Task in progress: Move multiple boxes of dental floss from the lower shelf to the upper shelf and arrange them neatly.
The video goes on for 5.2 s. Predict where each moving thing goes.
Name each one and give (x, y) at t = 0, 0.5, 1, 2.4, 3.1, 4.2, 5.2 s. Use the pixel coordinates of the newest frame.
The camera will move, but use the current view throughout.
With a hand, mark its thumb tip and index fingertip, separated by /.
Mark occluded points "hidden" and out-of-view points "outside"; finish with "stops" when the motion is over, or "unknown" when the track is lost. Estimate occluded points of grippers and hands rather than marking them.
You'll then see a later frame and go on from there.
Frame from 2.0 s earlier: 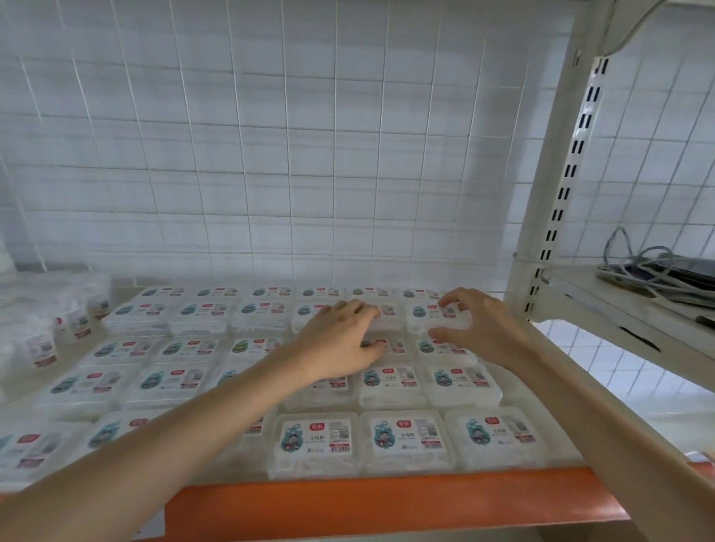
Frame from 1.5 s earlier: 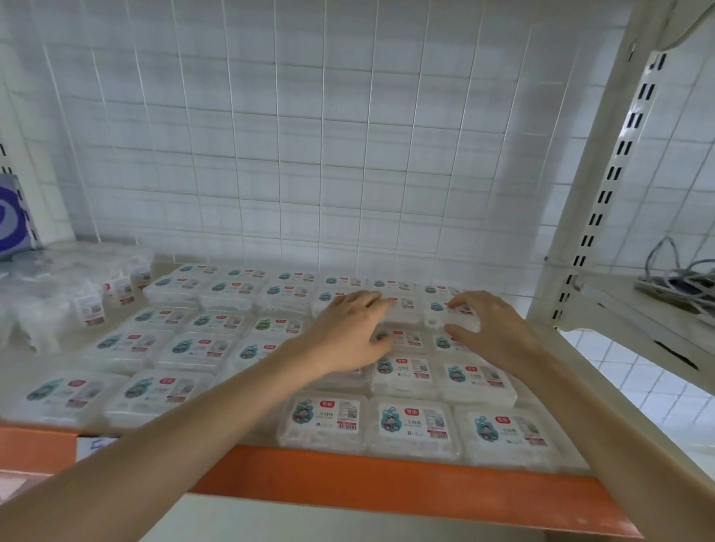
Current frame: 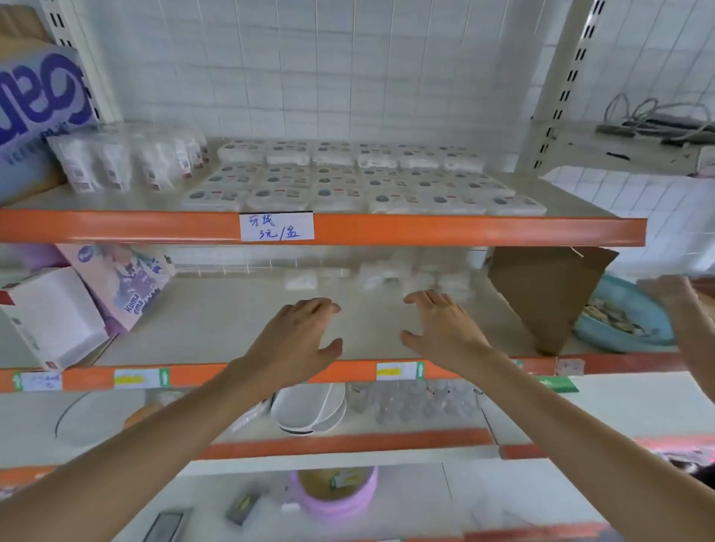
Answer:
clear plastic dental floss box: (374, 270) (374, 270) (388, 270) (329, 323) (281, 323) (306, 121) (282, 121)
clear plastic dental floss box: (418, 283) (418, 283) (418, 283) (375, 320) (341, 318) (390, 129) (344, 95)
left hand: (342, 335)/(340, 301) (381, 301)/(374, 276) (397, 277)/(384, 259) (327, 339)/(324, 311) (277, 340)/(291, 298) (309, 147)/(311, 108) (261, 83)/(265, 126)
right hand: (401, 328)/(405, 295) (433, 306)/(424, 273) (427, 271)/(408, 247) (368, 335)/(374, 312) (344, 339)/(342, 300) (386, 177)/(390, 150) (301, 115)/(303, 102)

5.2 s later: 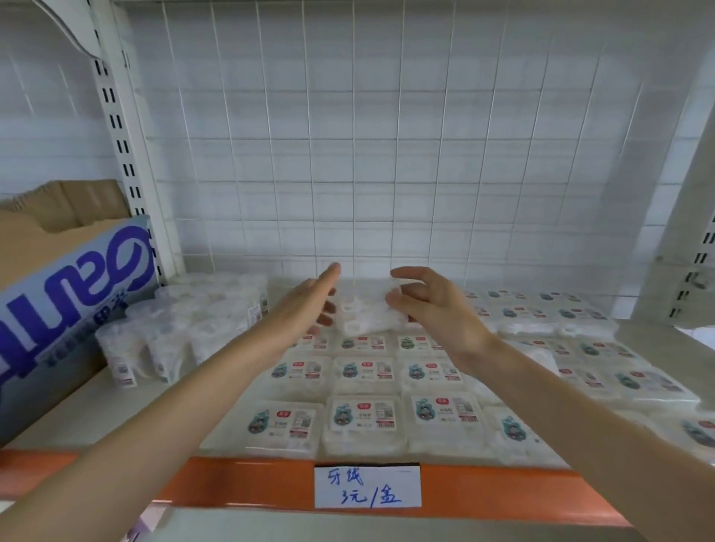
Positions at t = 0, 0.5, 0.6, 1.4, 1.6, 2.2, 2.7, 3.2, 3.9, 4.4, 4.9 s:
clear plastic dental floss box: (368, 311) (356, 310) (354, 313) (357, 315) (346, 318) (328, 326) (306, 334) stops
clear plastic dental floss box: (531, 358) (531, 358) (531, 358) (531, 358) (531, 358) (531, 358) (531, 358) (531, 358) (531, 358) (539, 373) (465, 363)
left hand: (343, 266)/(341, 301) (336, 302)/(339, 308) (334, 314)/(338, 309) (346, 317)/(348, 315) (328, 308)/(336, 305) (295, 319)/(289, 300) (306, 380)/(309, 367) (307, 380)/(306, 371) (387, 360)/(382, 337) (444, 367)/(436, 346) (414, 322)/(410, 315)
right hand: (389, 297)/(389, 275) (379, 324)/(372, 297) (377, 323)/(371, 299) (370, 307)/(366, 296) (357, 316)/(369, 295) (344, 344)/(345, 317) (319, 350)/(322, 330) (319, 345)/(323, 327) (414, 342)/(409, 327) (515, 382)/(506, 333) (437, 367)/(431, 312)

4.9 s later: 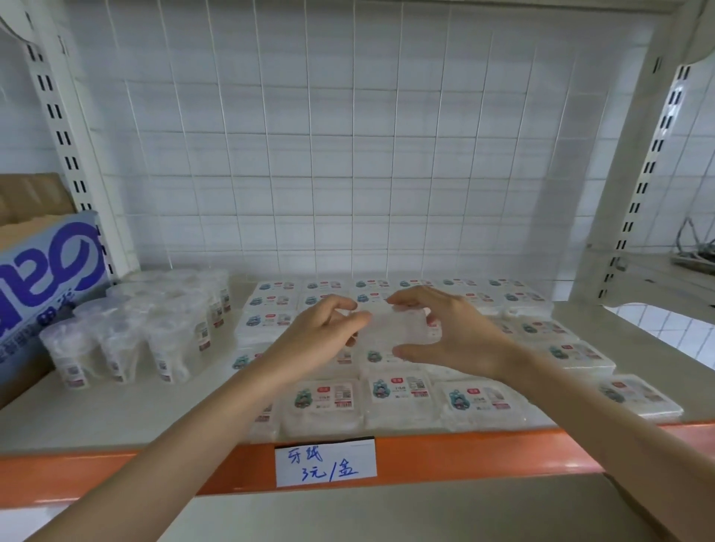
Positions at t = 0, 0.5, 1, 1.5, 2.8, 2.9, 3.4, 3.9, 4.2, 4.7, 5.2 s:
clear plastic dental floss box: (397, 333) (322, 317) (329, 309) (325, 321) (317, 323) (320, 318) (326, 325) stops
left hand: (369, 308)/(366, 303) (302, 322)/(300, 304) (277, 291)/(303, 322) (309, 322)/(315, 311) (290, 299)/(313, 295) (282, 296)/(297, 286) (292, 352)/(292, 313) (292, 352)/(293, 312) (303, 361)/(290, 309) (314, 392)/(291, 330) outside/(291, 531)
right hand: (391, 349)/(386, 299) (355, 307)/(352, 310) (362, 321)/(358, 300) (369, 329)/(352, 302) (333, 345)/(328, 315) (334, 341)/(334, 312) (335, 338)/(339, 319) (330, 333)/(334, 311) (337, 334)/(340, 301) (369, 380)/(382, 326) outside/(423, 498)

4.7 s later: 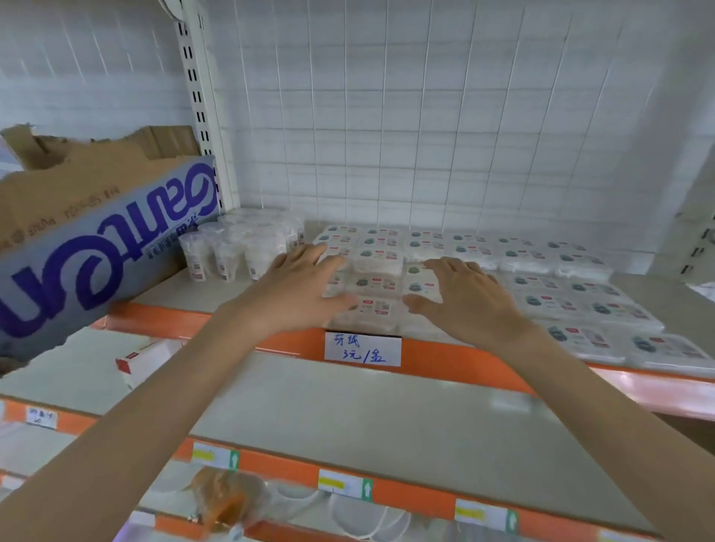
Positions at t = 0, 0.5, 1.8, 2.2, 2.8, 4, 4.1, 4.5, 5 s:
clear plastic dental floss box: hidden (413, 358) (413, 358) (417, 361) (420, 363) (395, 424) (393, 432) (362, 444) (343, 444)
clear plastic dental floss box: hidden (454, 373) (454, 373) (452, 373) (451, 380) (435, 427) (437, 433) (435, 454) (423, 454)
left hand: (358, 293)/(347, 250) (326, 447)/(329, 367) (405, 384)/(409, 350) (404, 367)/(412, 351) (418, 367)/(410, 362) (385, 443)/(387, 425) (380, 448)/(384, 427) (348, 465)/(365, 421) (327, 505)/(355, 413)
right hand: (404, 294)/(424, 258) (395, 429)/(431, 375) (465, 392)/(464, 358) (461, 377)/(455, 353) (460, 381)/(455, 359) (432, 436)/(438, 411) (431, 441)/(440, 414) (426, 468)/(432, 424) (410, 466)/(419, 401)

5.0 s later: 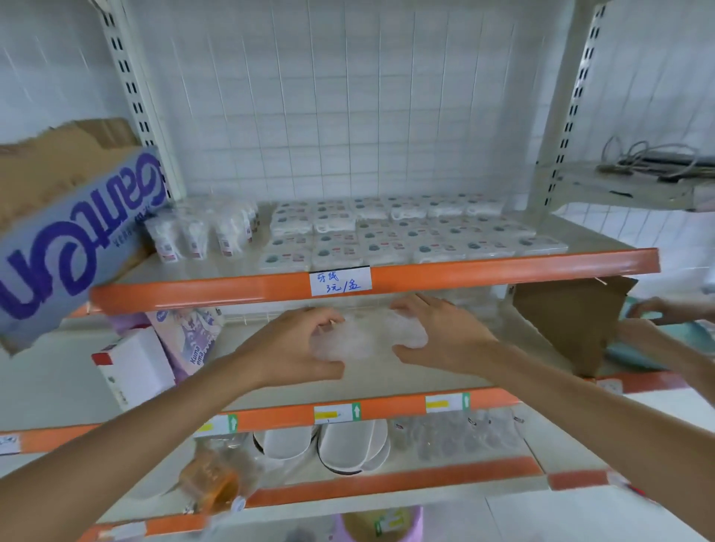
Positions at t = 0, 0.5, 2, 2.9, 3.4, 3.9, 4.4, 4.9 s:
clear plastic dental floss box: (344, 341) (353, 232) (375, 182) (368, 179) (373, 177) (376, 180) (376, 200) (375, 200)
clear plastic dental floss box: (402, 331) (426, 233) (429, 228) stops
left hand: (346, 370)/(348, 320) (357, 260)/(350, 211) (370, 178)/(357, 169) (354, 183)/(361, 173) (365, 190)/(361, 181) (361, 185)/(367, 182) (354, 216)/(347, 213) (355, 215)/(346, 212)
right hand: (394, 346)/(391, 304) (417, 252)/(420, 210) (383, 187)/(383, 179) (378, 179)/(376, 174) (380, 183)/(377, 171) (380, 206)/(380, 183) (378, 218)/(380, 206) (378, 217)/(380, 208)

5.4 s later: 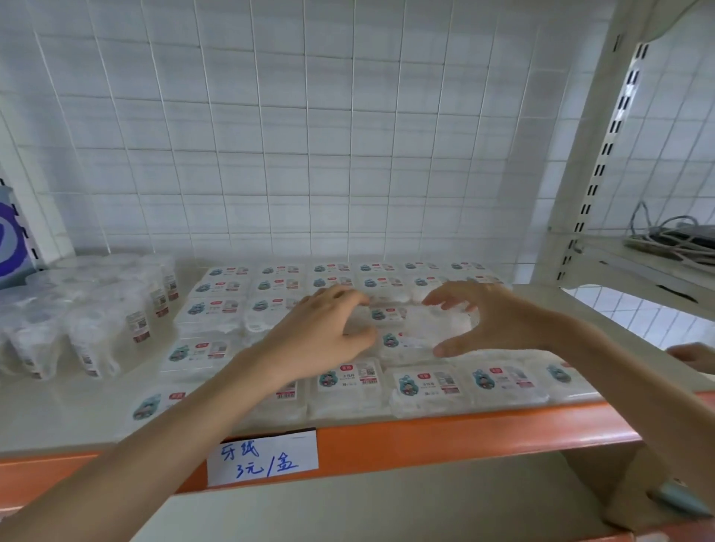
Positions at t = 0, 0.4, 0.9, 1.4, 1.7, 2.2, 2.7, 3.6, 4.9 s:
clear plastic dental floss box: (436, 327) (424, 314) (369, 288) (356, 268) (359, 274) (374, 297) (388, 292) (402, 307) (406, 310)
left hand: (381, 326)/(373, 294) (388, 296)/(381, 278) (349, 278)/(343, 267) (315, 252)/(324, 267) (325, 244)/(335, 281) (349, 287)/(361, 268) (376, 298)/(380, 277) (380, 365)/(364, 336) (384, 384)/(346, 338)
right hand: (434, 354)/(421, 306) (423, 345)/(415, 289) (372, 319)/(368, 257) (377, 269)/(374, 253) (382, 288)/(377, 260) (388, 278)/(385, 260) (397, 292)/(383, 282) (403, 320)/(415, 290) (408, 345)/(411, 304)

